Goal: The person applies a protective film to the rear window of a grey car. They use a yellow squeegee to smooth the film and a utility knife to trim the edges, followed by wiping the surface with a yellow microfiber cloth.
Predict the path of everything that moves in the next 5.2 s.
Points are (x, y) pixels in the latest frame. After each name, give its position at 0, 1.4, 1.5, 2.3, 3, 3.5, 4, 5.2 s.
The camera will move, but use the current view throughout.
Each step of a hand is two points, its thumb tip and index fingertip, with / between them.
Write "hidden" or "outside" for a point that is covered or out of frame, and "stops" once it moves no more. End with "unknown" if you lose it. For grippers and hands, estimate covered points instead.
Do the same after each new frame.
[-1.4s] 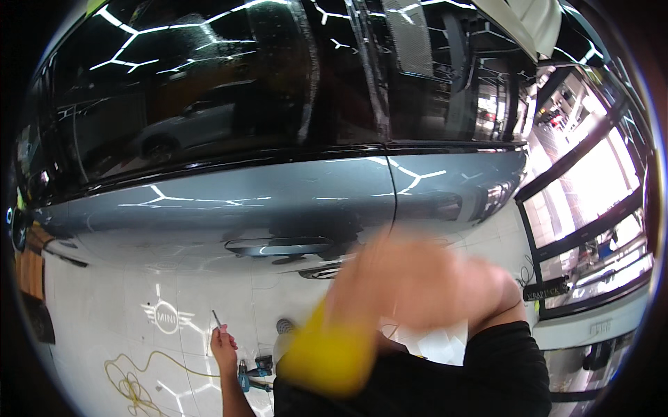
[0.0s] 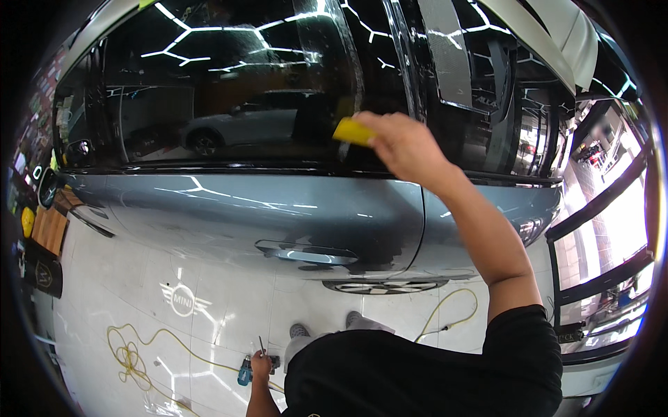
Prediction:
yellow plastic squeegee: (355, 131) (299, 284) stops
slim utility knife: (262, 347) hidden hidden (246, 323) (243, 291) (241, 232) (349, 214) (333, 172)
yellow microfiber cloth: hidden outside outside (484, 165) (256, 208) (222, 232) (305, 207) (312, 174)
left hand: (265, 353)/(265, 348) (212, 329)/(215, 326) (210, 329)/(213, 326) (243, 329)/(248, 327) (188, 304)/(192, 301) (238, 259)/(237, 246) (264, 180)/(265, 160) (272, 155)/(293, 149)
right hand: (374, 144)/(357, 122) outside outside (476, 178)/(483, 164) (246, 219)/(249, 211) (225, 245)/(234, 232) (343, 226)/(329, 221) (332, 197)/(328, 180)

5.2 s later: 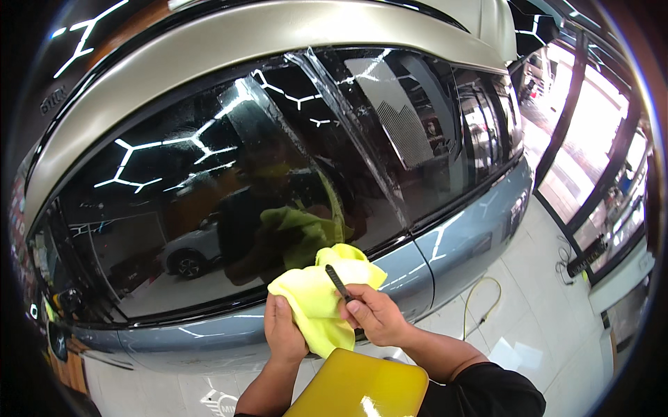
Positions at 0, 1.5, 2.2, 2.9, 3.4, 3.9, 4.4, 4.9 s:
slim utility knife: (339, 285) (442, 240) (358, 147) (300, 116) stops
yellow microfiber cloth: (322, 295) (165, 300) hidden hidden hidden hidden hidden hidden
left hand: (280, 296)/(293, 278) (100, 317)/(101, 275) unknown
right hand: (349, 307)/(337, 293) (438, 260)/(431, 254) (357, 180)/(360, 162) (316, 145)/(315, 122) (315, 146)/(314, 122) (316, 145)/(313, 121) (318, 140)/(316, 120) (321, 142)/(317, 122)

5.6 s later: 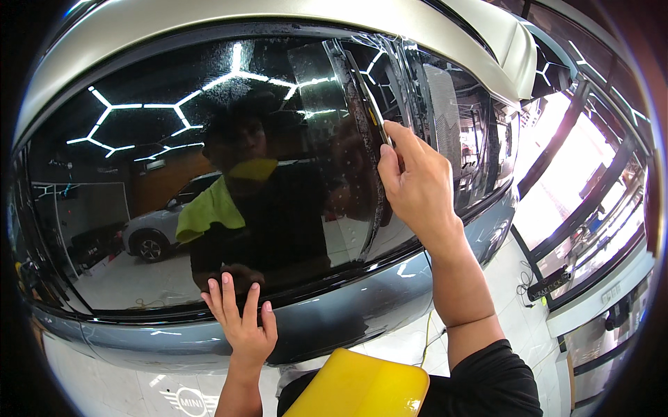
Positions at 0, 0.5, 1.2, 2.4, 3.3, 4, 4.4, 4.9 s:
slim utility knife: (374, 112) (377, 127) (383, 151) (375, 183) (372, 185) (376, 200) (381, 209) (382, 218)
right hand: (387, 151)/(387, 127) (389, 166)/(389, 142) (392, 190)/(392, 167) (387, 219)/(392, 203) (388, 218)/(387, 204) (392, 232)/(391, 214) (391, 239)/(395, 226) (393, 245)/(393, 228)

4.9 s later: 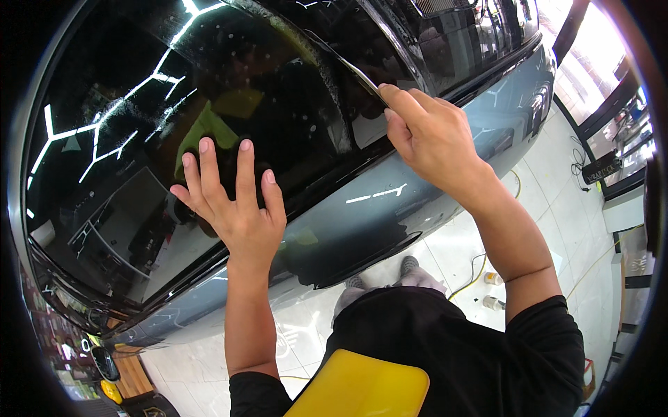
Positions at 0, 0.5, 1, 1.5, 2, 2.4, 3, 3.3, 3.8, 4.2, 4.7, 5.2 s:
slim utility knife: (364, 82) (373, 98) (373, 111) (371, 123) (369, 135) (371, 143) (373, 156) (373, 162) (375, 170) (375, 175) (378, 180) (378, 184)
left hand: (263, 173)/(248, 141) (264, 171)/(251, 139) (268, 171)/(257, 141) (271, 172)/(263, 142) unknown
right hand: (395, 115)/(383, 91) (394, 130)/(387, 107) (387, 147)/(384, 127) (379, 158)/(379, 140) (378, 171)/(379, 153) (378, 179)/(379, 162) (382, 191)/(381, 176) (382, 196)/(382, 181) (383, 203)/(383, 188) (382, 210)/(383, 196) (385, 216)/(386, 202) (385, 220)/(387, 207)

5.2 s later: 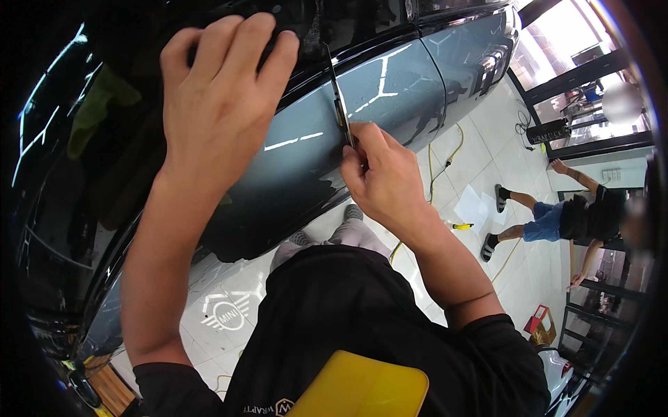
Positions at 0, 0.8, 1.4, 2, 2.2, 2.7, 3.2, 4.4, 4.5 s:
slim utility knife: (340, 108) (323, 114) (324, 112) (320, 116) (319, 117) (319, 116) (319, 117) (329, 119) (328, 120)
strip of clear film: (312, 21) (312, 21) outside outside outside outside outside outside outside
left hand: (269, 70)/(286, 41) (270, 74)/(291, 48) (259, 70)/(283, 48) (293, 76)/(258, 57) (298, 82)/(264, 60) (291, 83)/(237, 52) (284, 60)/(243, 44) (286, 80)/(264, 22) (286, 81)/(267, 21)
right hand: (350, 153)/(352, 136) (337, 164)/(344, 153) (338, 160)/(345, 149) (333, 167)/(341, 150) (333, 168)/(342, 152) (333, 168)/(341, 152) (337, 168)/(341, 148) (344, 165)/(354, 153) (344, 165)/(352, 154)

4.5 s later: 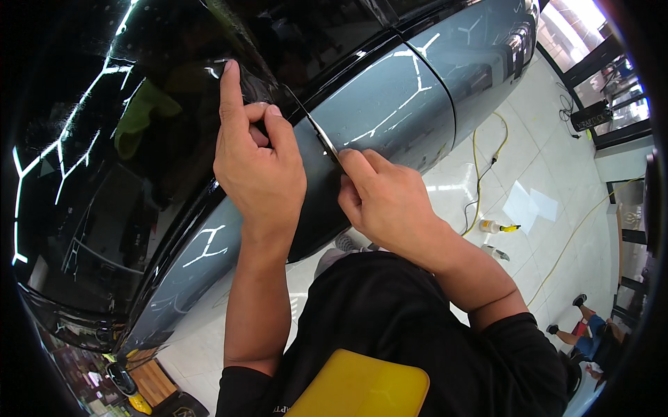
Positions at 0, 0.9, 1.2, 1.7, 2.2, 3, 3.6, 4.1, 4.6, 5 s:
slim utility knife: (324, 141) (329, 148) (330, 150) (332, 152) (336, 147) (401, 57) (376, 36) (536, 69) (565, 133) (589, 219)
strip of clear film: (232, 33) (229, 25) (231, 26) (233, 27) (225, 25) (205, 7) outside (47, 102) (370, 162) (527, 232)
left hand: (270, 113)/(232, 64) (272, 114)/(229, 67) (271, 115)/(231, 67) (272, 114)/(232, 70) (274, 114)/(239, 72) (285, 117)/(282, 96) (237, 108)/(235, 107) unknown
right hand: (345, 184)/(351, 172) (350, 191)/(356, 179) (352, 192)/(359, 182) (359, 196)/(360, 181) (376, 188)/(377, 176) (449, 111)/(442, 101) (384, 59)/(378, 83) (540, 79)/(508, 89) (567, 158)/(547, 151) (583, 235)/(586, 217)

